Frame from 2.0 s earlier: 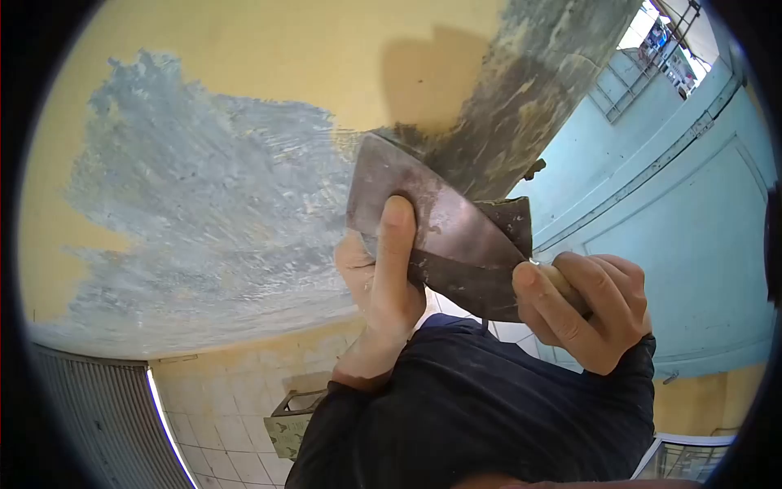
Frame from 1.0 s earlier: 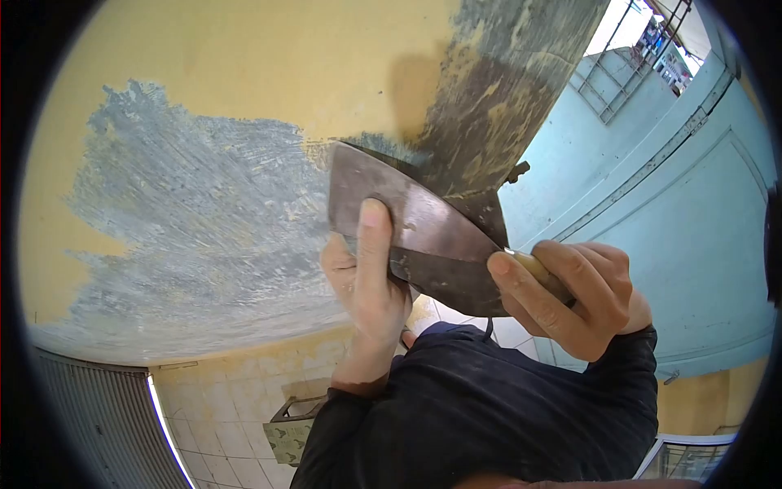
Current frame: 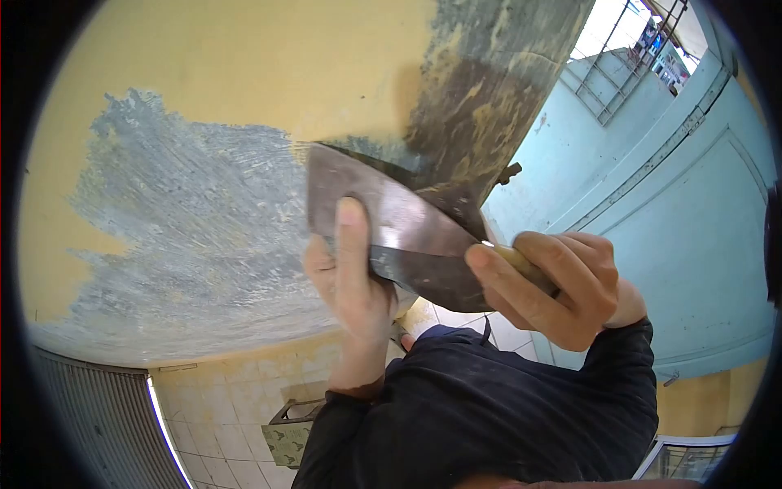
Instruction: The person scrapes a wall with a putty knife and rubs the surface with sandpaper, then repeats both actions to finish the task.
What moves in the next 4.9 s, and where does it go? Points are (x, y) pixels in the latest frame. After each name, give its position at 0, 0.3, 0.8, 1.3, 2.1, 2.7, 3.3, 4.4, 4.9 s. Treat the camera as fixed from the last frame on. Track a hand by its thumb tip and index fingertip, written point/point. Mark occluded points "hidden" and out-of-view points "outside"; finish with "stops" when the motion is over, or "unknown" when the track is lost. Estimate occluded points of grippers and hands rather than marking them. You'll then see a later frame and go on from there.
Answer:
putty knife with wooden handle: (413, 221) (418, 220) (395, 220) (406, 218) (406, 215) (402, 217) (418, 220) (408, 218) (415, 218)
dark folded sandpaper sheet: (430, 271) (433, 271) (413, 269) (422, 267) (421, 268) (416, 269) (429, 270) (424, 268) (431, 268)
left hand: (336, 210)/(364, 187) (332, 209)/(360, 185) (316, 209)/(349, 187) (319, 204)/(350, 186) (313, 201)/(343, 181) (316, 203)/(345, 177) (335, 209)/(356, 184) (339, 209)/(370, 192) (344, 209)/(370, 193)

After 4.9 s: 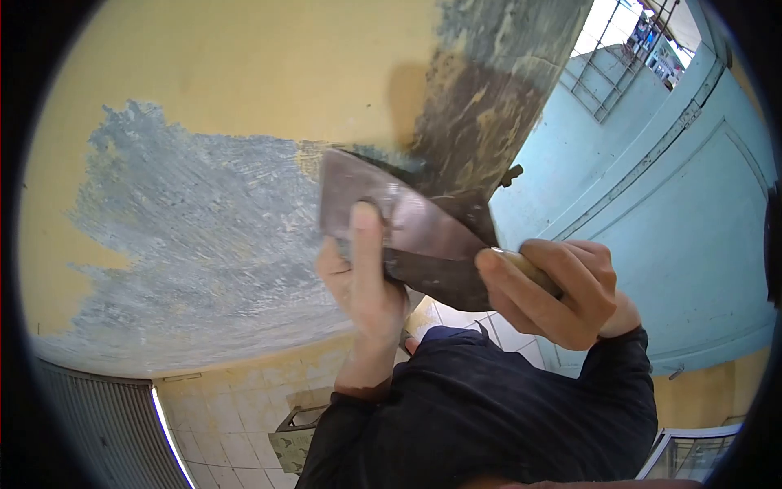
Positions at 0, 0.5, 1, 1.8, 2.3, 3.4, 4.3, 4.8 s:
putty knife with wooden handle: (423, 225) (435, 228) (433, 230) (575, 183) (585, 153) (538, 112) (534, 133) (535, 132)
dark folded sandpaper sheet: (440, 274) (448, 277) (446, 279) (260, 335) (309, 228) (329, 197) (336, 196) (342, 197)
left hand: (351, 218)/(376, 201) (368, 217)/(391, 202) (369, 222)/(391, 204) (228, 388)/(210, 354) (343, 204)/(313, 181) (351, 178)/(279, 165) (355, 176)/(286, 156) (359, 175)/(287, 158)
right hand: (494, 273)/(484, 249) (501, 275)/(492, 253) (506, 276)/(498, 258) (574, 236)/(586, 212) (584, 204)/(581, 187) (540, 144)/(530, 127) (487, 164)/(534, 135) (486, 166)/(536, 135)

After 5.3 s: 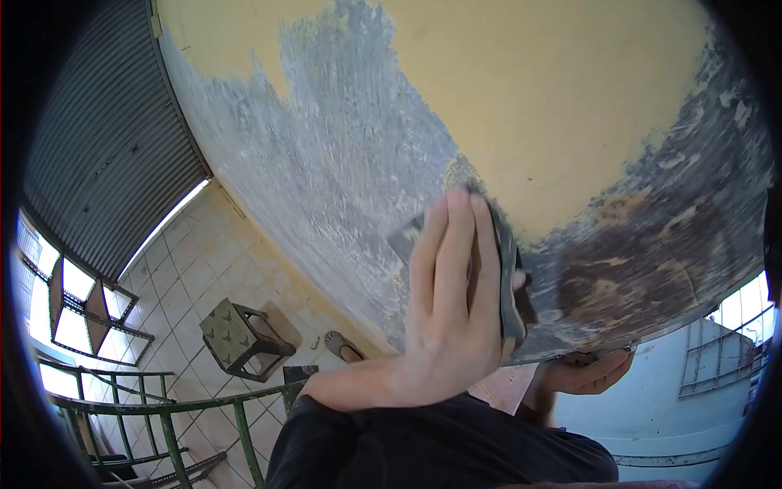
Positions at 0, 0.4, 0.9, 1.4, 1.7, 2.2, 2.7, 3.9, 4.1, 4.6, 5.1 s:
putty knife with wooden handle: (632, 348) (631, 349) (631, 348) (631, 346) (631, 347) (632, 345) (632, 343) (644, 330) (648, 329) (647, 380) (549, 338)
dark folded sandpaper sheet: (467, 263) (454, 224) (463, 267) (452, 228) (450, 220) (467, 288) (447, 218) (471, 287) (447, 217) (471, 315) (473, 376)
left hand: (488, 262)/(474, 198) (479, 235)/(457, 165) (487, 272)/(476, 203) (483, 240)/(455, 167) (482, 233)/(459, 158) (495, 289)/(482, 232) (483, 236)/(453, 160) (496, 282)/(483, 227) (477, 230)/(453, 158) (489, 310)/(488, 264) (466, 338)/(479, 306)
right hand: (571, 332)/(627, 352) (583, 342)/(629, 351) (579, 339)/(628, 354) (582, 347)/(627, 355) (581, 345)/(627, 355) (589, 351)/(628, 354) (587, 346)/(626, 356) (611, 361)/(626, 336) (606, 364)/(627, 345) (604, 383)/(630, 401) (547, 406)/(580, 401)

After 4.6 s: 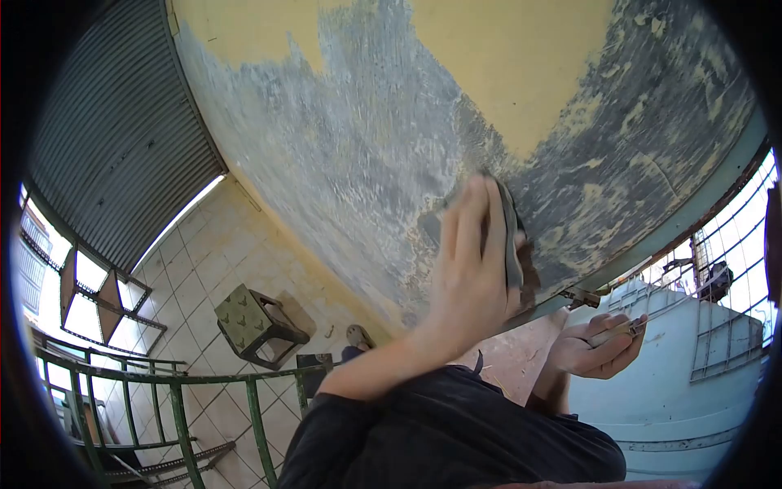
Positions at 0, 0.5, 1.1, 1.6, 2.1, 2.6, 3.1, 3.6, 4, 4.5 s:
putty knife with wooden handle: (656, 313) (556, 267) (538, 276) (530, 277) (532, 276) (523, 263) (519, 261) (512, 255) (499, 235) (489, 220)
dark folded sandpaper sheet: (481, 232) (487, 293) (492, 308) (491, 322) (491, 323) (482, 319) (477, 315) (469, 310) (461, 289) (454, 272)
left hand: (497, 232)/(492, 180) (478, 256)/(489, 229) (500, 224)/(511, 242) (492, 230)/(512, 252) (492, 227)/(515, 247) (471, 213)/(498, 234) (479, 205)/(494, 226) (475, 199)/(486, 226) (468, 186)/(470, 219) (453, 171)/(461, 198)
right hand: (615, 321)/(642, 334) (561, 337)/(593, 327) (534, 368)/(581, 354) (532, 367)/(558, 345) (552, 362)/(569, 339) (558, 350)/(566, 335) (548, 346)/(545, 344) (536, 339)/(548, 325) (540, 329)/(540, 334) (530, 323)/(528, 320)

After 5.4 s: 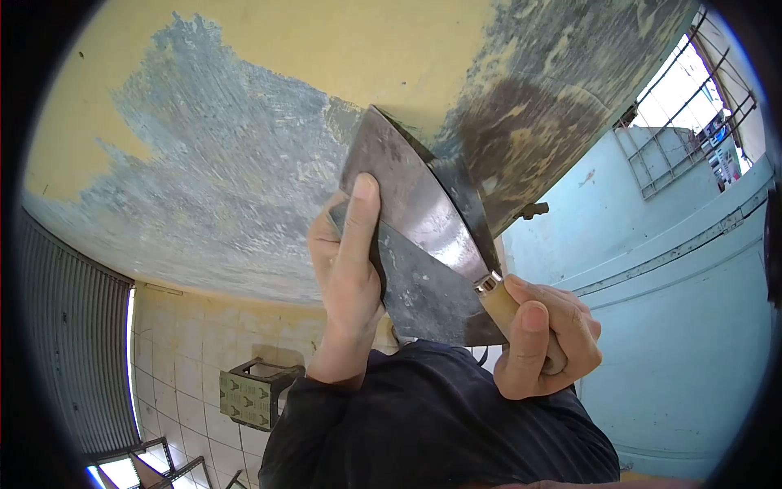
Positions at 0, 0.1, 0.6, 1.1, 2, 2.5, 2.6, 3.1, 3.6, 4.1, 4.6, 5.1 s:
putty knife with wooden handle: (436, 224) (455, 235) (429, 222) (437, 231) (413, 219) (414, 216) (410, 218) (451, 231) (432, 213) (442, 227) (495, 242) (444, 248)
dark folded sandpaper sheet: (428, 286) (437, 298) (419, 286) (421, 296) (404, 285) (404, 279) (404, 282) (437, 290) (417, 272) (412, 277) (417, 259) (392, 287)
left hand: (365, 186)/(390, 205) (379, 188)/(405, 202) (355, 181)/(383, 196) (365, 187)/(387, 217) (333, 189)/(366, 194) (336, 179)/(362, 199) (332, 187)/(367, 186) (381, 197)/(404, 211) (355, 175)/(376, 205) (378, 192)/(392, 192) (431, 237)/(431, 224) (414, 299)/(415, 284)
right hand: (517, 300)/(515, 282) (543, 310)/(529, 299) (524, 308)/(515, 294) (536, 307)/(525, 292) (510, 299)/(501, 277) (499, 292)/(495, 270) (500, 298)/(499, 273) (528, 305)/(520, 287) (521, 290)/(512, 272) (492, 300)/(494, 279) (490, 313)/(498, 296) (418, 313)/(458, 253)

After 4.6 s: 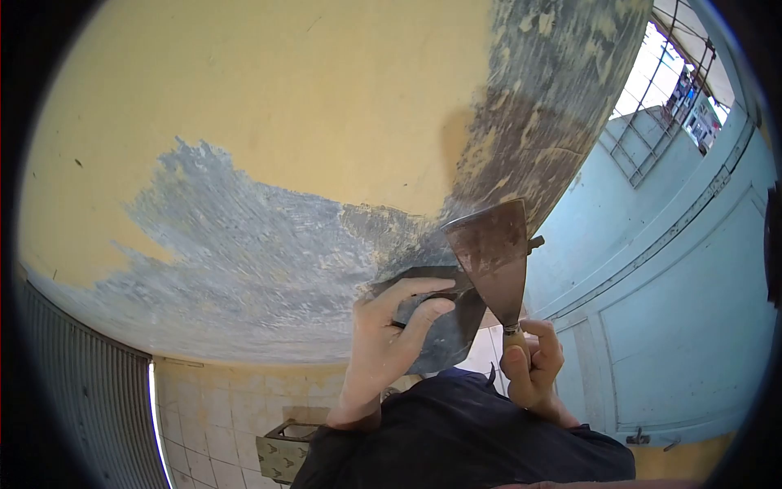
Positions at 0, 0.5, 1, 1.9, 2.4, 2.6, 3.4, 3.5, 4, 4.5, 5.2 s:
putty knife with wooden handle: (501, 284) (457, 299) (442, 304) (442, 326) (395, 360) (390, 379) (456, 320) (461, 316) (463, 316) (460, 312) (455, 319)
dark folded sandpaper sheet: (437, 318) (418, 342) (419, 357) (434, 387) (403, 435) (395, 449) (463, 402) (473, 394) (488, 385) (483, 378) (481, 386)
left hand: (446, 298)/(444, 285) (440, 349)/(438, 335) (429, 359)/(429, 344) (417, 390)/(424, 370) (411, 422)/(388, 410) (402, 432)/(386, 420) (454, 383)/(437, 382) (462, 380)/(445, 385) (467, 394)/(485, 375) (469, 369)/(450, 378) (465, 376)/(446, 384)
right hand: (508, 346)/(513, 329) (445, 360)/(470, 301) (445, 354)/(447, 338) (438, 365)/(441, 362) (386, 397)/(386, 393) (383, 416)/(380, 410) (469, 273)/(464, 253) (467, 262)/(459, 246) (450, 250)/(451, 241) (455, 242)/(451, 233) (451, 250)/(447, 239)

